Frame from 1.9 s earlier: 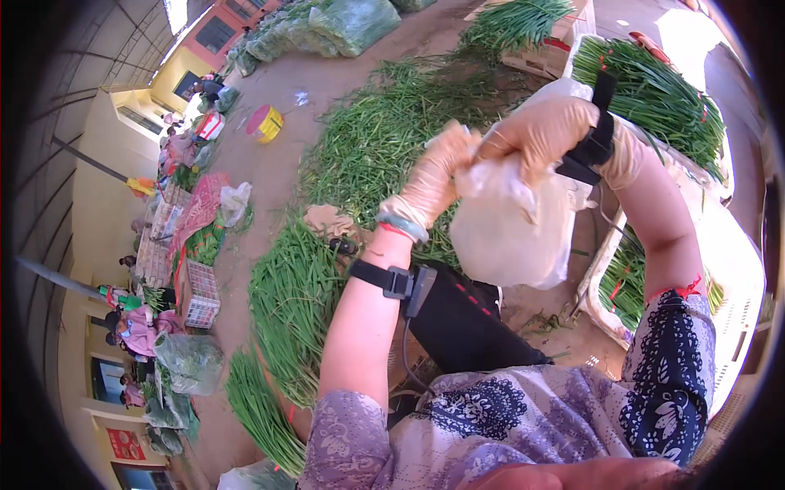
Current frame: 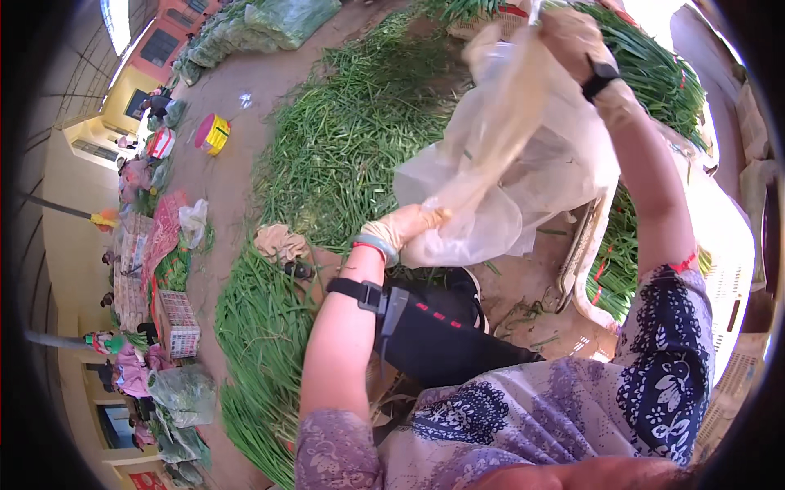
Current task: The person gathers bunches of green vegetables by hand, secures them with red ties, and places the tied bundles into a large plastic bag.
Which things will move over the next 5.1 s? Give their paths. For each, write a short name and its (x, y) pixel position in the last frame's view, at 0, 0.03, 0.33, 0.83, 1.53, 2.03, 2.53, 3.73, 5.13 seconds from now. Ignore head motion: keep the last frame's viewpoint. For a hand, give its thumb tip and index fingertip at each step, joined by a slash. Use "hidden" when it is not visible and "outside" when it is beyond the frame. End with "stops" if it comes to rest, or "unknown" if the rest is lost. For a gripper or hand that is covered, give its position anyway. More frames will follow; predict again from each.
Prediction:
translucent white plastic bag: (509, 165) (497, 161) (461, 162) (415, 166) (418, 151) (464, 165) (470, 179) (401, 206) (401, 206)
large pile of loose garlic chives: (264, 343) (264, 343) (264, 343) (264, 343) (264, 343) (264, 343) (264, 343) (264, 343) (284, 357)
left hand: (438, 218)/(435, 221) (433, 211)/(431, 217) (405, 178)/(415, 186) (352, 189)/(356, 195) (336, 153)/(353, 150) (382, 179)/(385, 186) (442, 215)/(452, 196) (242, 401)/(230, 400) (275, 375)/(297, 358)
right hand: (554, 23)/(554, 18) (532, 16)/(532, 8) (452, 62)/(442, 30) (483, 103)/(477, 86) (414, 225)/(426, 179) (535, 205)/(537, 198) (461, 212)/(464, 208) (342, 202)/(344, 196) (283, 346)/(302, 348)

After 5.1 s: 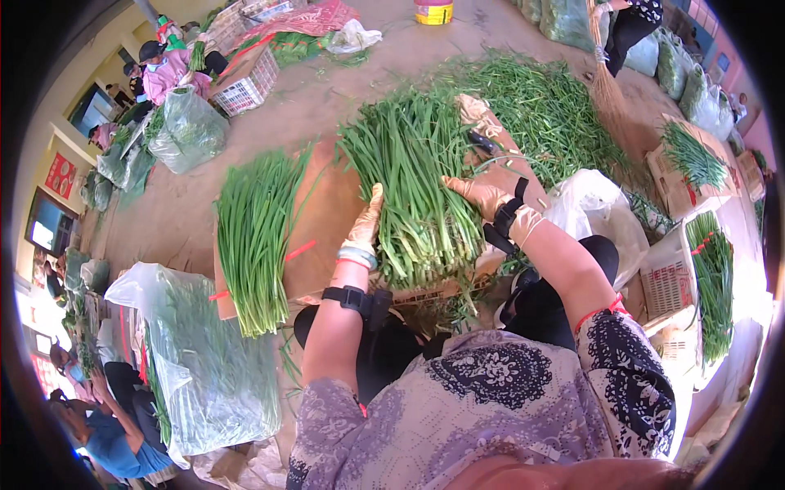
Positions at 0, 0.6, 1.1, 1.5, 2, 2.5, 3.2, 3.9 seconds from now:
large pile of loose garlic chives: (415, 184) (433, 161) (421, 158) (427, 150) (416, 160) (432, 151) (451, 150) (451, 150)
bunch of garlic chives: hidden hidden hidden hidden hidden (385, 180) (380, 167) (376, 159)
left hand: (370, 188)/(384, 199) (395, 185)/(382, 188) (363, 204)/(375, 215) (368, 229)/(385, 237) (360, 199)/(411, 220) (386, 193)/(394, 190) (380, 186)/(399, 192) (363, 177)/(372, 182)
right hand: (440, 175)/(433, 195) (475, 155)/(463, 131) (463, 198)/(493, 148) (445, 218)/(461, 141) (423, 171)/(412, 112) (431, 200)/(432, 188) (409, 224)/(411, 217) (396, 237)/(394, 237)

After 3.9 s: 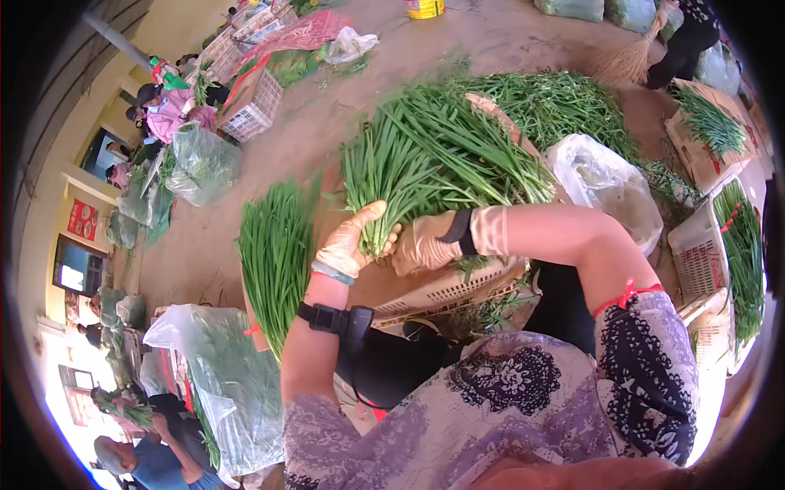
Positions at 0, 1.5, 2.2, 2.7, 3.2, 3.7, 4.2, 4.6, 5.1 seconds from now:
bunch of garlic chives: (386, 184) (362, 250) (358, 255) (308, 222) (331, 235) (332, 237) (324, 233) (337, 256) (304, 263)
left hand: (376, 205)/(386, 208) (349, 270)/(321, 259) (347, 239)/(340, 224) (307, 249)/(280, 203) (283, 161)/(289, 149) (291, 191)/(292, 191) (278, 203)/(285, 195) (282, 225)/(285, 216) (266, 240)/(266, 235)
right hand: (418, 260)/(416, 259) (366, 259)/(370, 247) (342, 246)/(347, 225) (322, 249)/(302, 208) (300, 202)/(300, 158) (400, 288)/(376, 268) (409, 285)/(405, 279) (438, 304)/(436, 296) (370, 279)/(390, 249)

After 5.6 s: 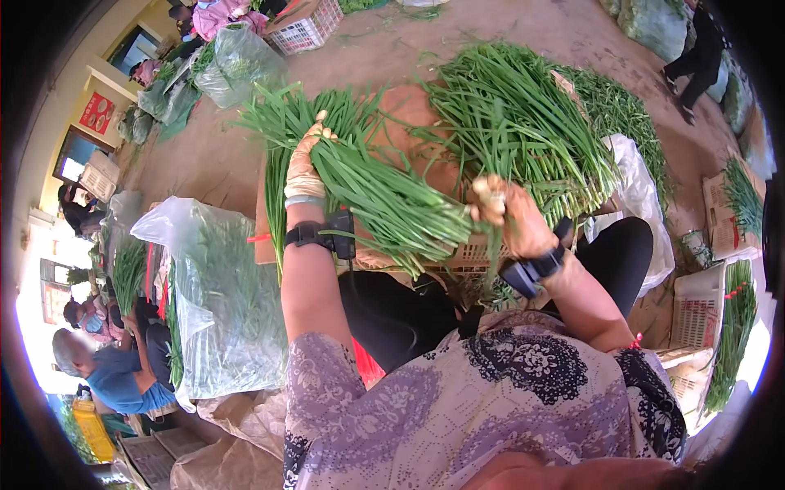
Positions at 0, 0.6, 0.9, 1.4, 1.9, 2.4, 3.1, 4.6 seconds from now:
bunch of garlic chives: (362, 184) (361, 181) (373, 182) (377, 162) (380, 162) (375, 159) (360, 169) (360, 202)
left hand: (320, 132)/(324, 115) (325, 127)/(327, 117) (323, 123)/(329, 125) (334, 114)/(330, 120) (337, 134)/(331, 118) (331, 107)/(331, 102) (306, 120)/(316, 103) (263, 167)/(268, 155)
right hand: (503, 183)/(481, 186) (430, 204)/(439, 188) (484, 197)/(469, 197) (437, 222)/(435, 196) (464, 235)/(466, 235) (487, 289)/(485, 288) (652, 97)/(643, 69) (605, 145)/(589, 137)

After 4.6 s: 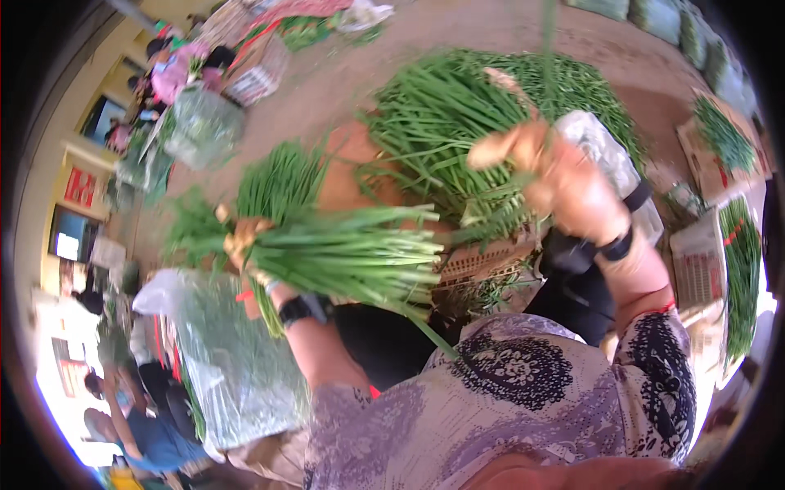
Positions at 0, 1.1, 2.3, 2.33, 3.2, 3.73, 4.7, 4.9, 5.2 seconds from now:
translucent white plastic bag: (607, 159) (607, 159) (601, 192) (601, 193) (589, 172) stops
bunch of garlic chives: (319, 251) (321, 234) (320, 224) (321, 220) (346, 199) (337, 207) (331, 211) (327, 208) (325, 216)
left hand: (227, 239)/(228, 228) (258, 217)/(257, 197) (256, 184)/(265, 174) (258, 179)/(267, 175) (282, 157)/(289, 157) (280, 193)/(277, 182) (291, 204)/(285, 195) (295, 203)/(291, 192) (295, 203)/(280, 188)
right hand: (521, 145)/(505, 140) (453, 253)/(467, 239) (567, 206)/(591, 193) (562, 207)/(583, 196) (451, 272)/(454, 235) (468, 319)/(459, 322) (451, 291)/(457, 288) (407, 242)/(378, 241) (391, 263)/(386, 257)

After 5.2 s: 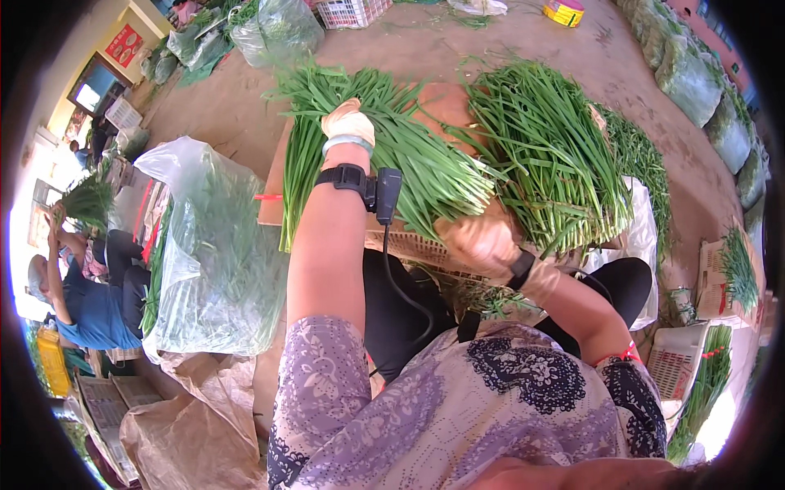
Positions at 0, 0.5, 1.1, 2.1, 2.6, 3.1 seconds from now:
bunch of garlic chives: (399, 153) (399, 154) (403, 149) (405, 145) (391, 154) (340, 199)
left hand: (366, 128)/(358, 108) (372, 110)/(355, 105) (365, 125)/(361, 99) (371, 90)/(351, 91) (348, 97)/(351, 87) (271, 176)/(277, 141)
right hand: (450, 227)/(448, 218) (495, 295)/(495, 291) (443, 230)/(435, 222) (439, 225)/(423, 198) (492, 294)/(495, 293) (506, 215)/(497, 205)

